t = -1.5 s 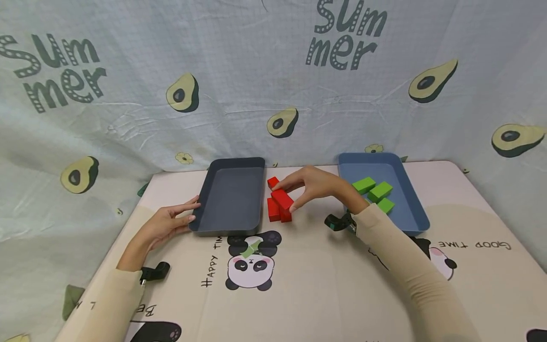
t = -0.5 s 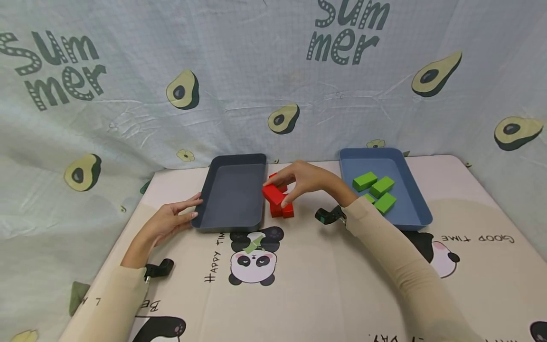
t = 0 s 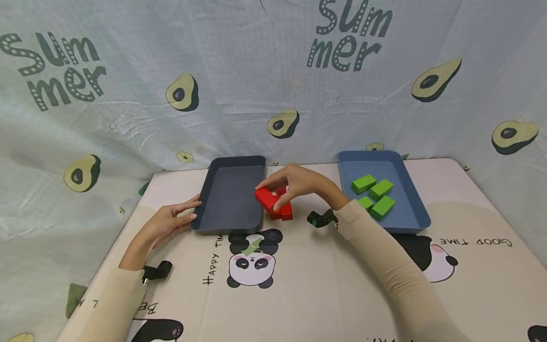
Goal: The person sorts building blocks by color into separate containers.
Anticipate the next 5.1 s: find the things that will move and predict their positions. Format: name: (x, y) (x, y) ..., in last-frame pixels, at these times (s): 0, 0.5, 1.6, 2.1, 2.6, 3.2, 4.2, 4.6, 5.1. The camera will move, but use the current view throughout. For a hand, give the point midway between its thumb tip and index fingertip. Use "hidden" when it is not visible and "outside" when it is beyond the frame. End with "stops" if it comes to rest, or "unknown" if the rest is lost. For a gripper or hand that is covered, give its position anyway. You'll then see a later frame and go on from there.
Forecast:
red block: (267, 199) (259, 201) (250, 213) (248, 214) (244, 213) (238, 211) (227, 206) (226, 214) (227, 219)
left hand: (196, 208) (196, 208) (199, 218) stops
right hand: (262, 199) (255, 200) (247, 214) (245, 215) (241, 215) (234, 214) (221, 207) (221, 216) (219, 217)

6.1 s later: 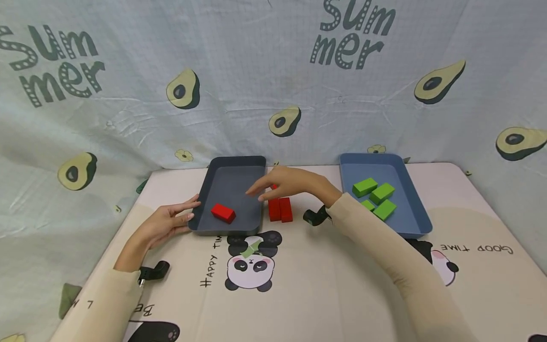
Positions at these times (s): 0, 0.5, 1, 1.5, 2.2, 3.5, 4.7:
right hand: (251, 199) (277, 200) (283, 205) (281, 211) (281, 213) (284, 216) (280, 218)

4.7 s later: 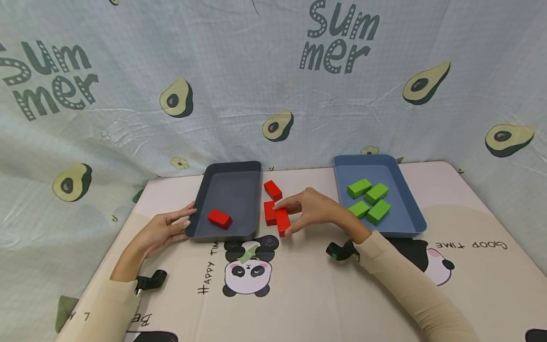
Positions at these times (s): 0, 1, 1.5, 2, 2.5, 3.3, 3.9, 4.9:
red block: (282, 220) (270, 213) (264, 215) (257, 216) (253, 215) (250, 210) (244, 207) (240, 205)
right hand: (276, 222) (263, 215) (258, 219) (251, 219) (248, 218) (244, 211) (239, 209) (234, 208)

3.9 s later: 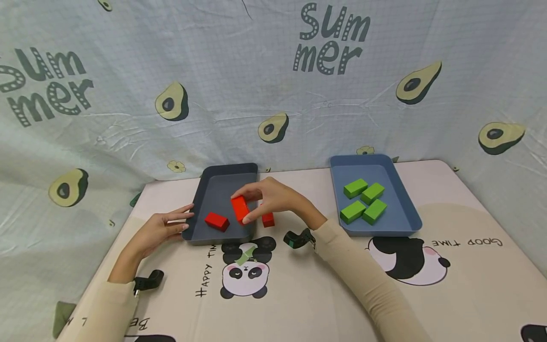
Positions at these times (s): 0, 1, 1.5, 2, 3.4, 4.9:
red block: (240, 209) (236, 207) (232, 206) (233, 204) (227, 204) (217, 201)
right hand: (235, 211) (230, 210) (226, 209) (227, 206) (220, 206) (211, 203)

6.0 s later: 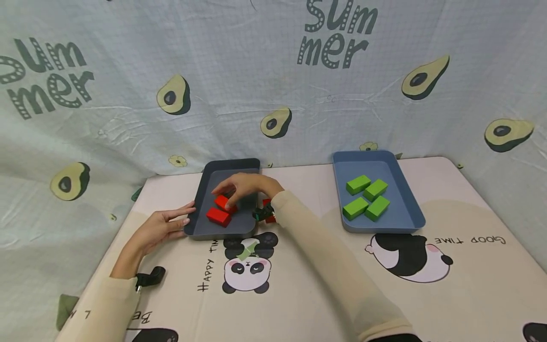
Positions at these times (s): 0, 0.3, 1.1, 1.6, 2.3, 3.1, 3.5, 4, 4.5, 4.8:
right hand: (216, 201) (226, 194) (263, 183) (267, 188) (268, 188) (268, 189) (270, 188) (267, 189) stops

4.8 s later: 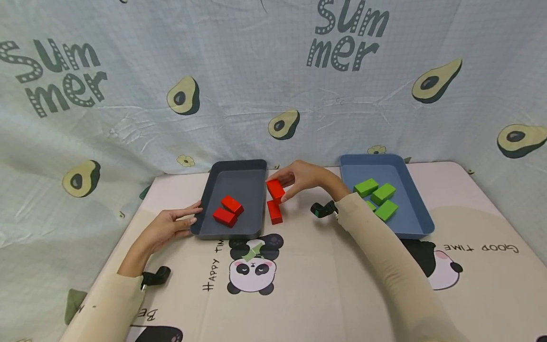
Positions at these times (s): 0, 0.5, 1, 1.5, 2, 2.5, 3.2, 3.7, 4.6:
red block: (275, 190) (274, 190) (272, 193) (269, 195) (265, 190) (259, 190) (256, 189) (252, 189) (248, 192)
right hand: (271, 191) (270, 192) (268, 194) (265, 196) (259, 191) (254, 189) (251, 191) (249, 191) (244, 194)

